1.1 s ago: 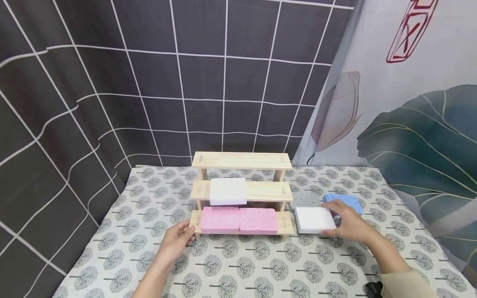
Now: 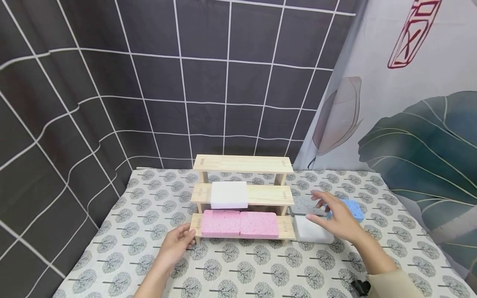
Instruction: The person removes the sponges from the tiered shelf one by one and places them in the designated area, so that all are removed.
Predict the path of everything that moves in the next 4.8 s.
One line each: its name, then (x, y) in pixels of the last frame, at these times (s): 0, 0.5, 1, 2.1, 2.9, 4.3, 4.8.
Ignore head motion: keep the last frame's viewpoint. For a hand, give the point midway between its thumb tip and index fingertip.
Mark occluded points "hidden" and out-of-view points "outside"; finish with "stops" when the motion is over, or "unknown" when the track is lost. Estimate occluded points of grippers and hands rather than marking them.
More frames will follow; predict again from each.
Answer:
white rectangular sponge: (230, 195) (230, 195) (230, 195) (230, 195) (229, 194) (262, 197) (273, 200)
right hand: (313, 205) (296, 197) (280, 194) (253, 190) (238, 193) (270, 197) (280, 199)

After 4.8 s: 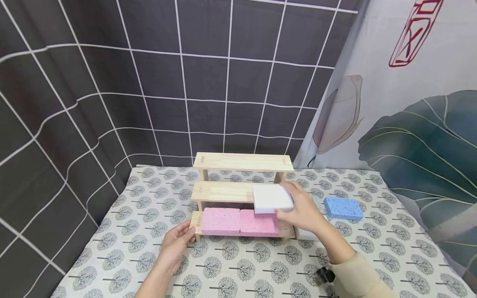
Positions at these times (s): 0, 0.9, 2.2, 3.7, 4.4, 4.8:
white rectangular sponge: (273, 199) (294, 200) (331, 214) (354, 230) stops
right hand: (281, 198) (304, 200) (339, 214) (364, 224) (341, 207) (324, 207)

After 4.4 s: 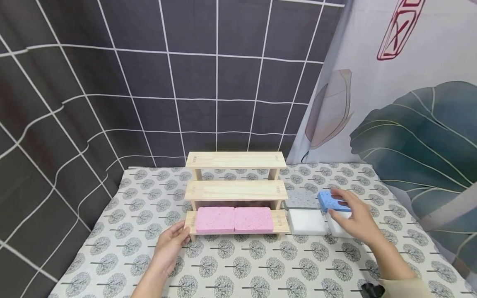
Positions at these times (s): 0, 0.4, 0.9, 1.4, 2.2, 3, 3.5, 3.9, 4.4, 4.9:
pink rectangular sponge: (253, 219) (253, 219) (253, 219) (253, 219) (253, 219) (254, 219) (260, 220) (268, 222) (277, 225) (288, 229)
right hand: (334, 201) (318, 202) (302, 202) (290, 205) (269, 220) (259, 219) (265, 221) (274, 222) (283, 224) (294, 230)

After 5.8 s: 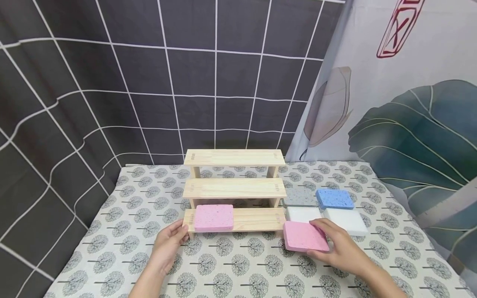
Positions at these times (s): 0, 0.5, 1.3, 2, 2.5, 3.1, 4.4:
pink rectangular sponge: (306, 237) (314, 242) (315, 248) (309, 246) stops
right hand: (312, 238) (318, 245) (319, 250) (309, 227) (287, 219) (264, 216) (234, 218)

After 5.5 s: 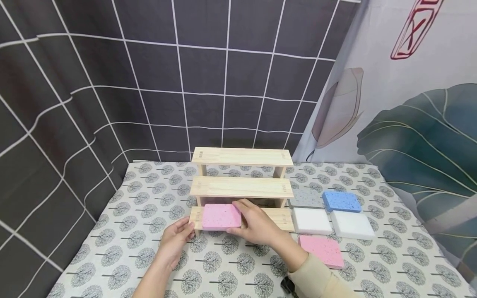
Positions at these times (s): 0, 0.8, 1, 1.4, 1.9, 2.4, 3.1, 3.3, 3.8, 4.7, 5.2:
pink rectangular sponge: (221, 217) (237, 221) (244, 221) (255, 220) (268, 222) (281, 227) (302, 233) (310, 235) (325, 239) (354, 245) (365, 250)
right hand: (232, 217) (248, 221) (255, 221) (268, 221) (280, 223) (293, 228) (314, 234) (323, 237) (337, 241) (366, 246) (377, 251)

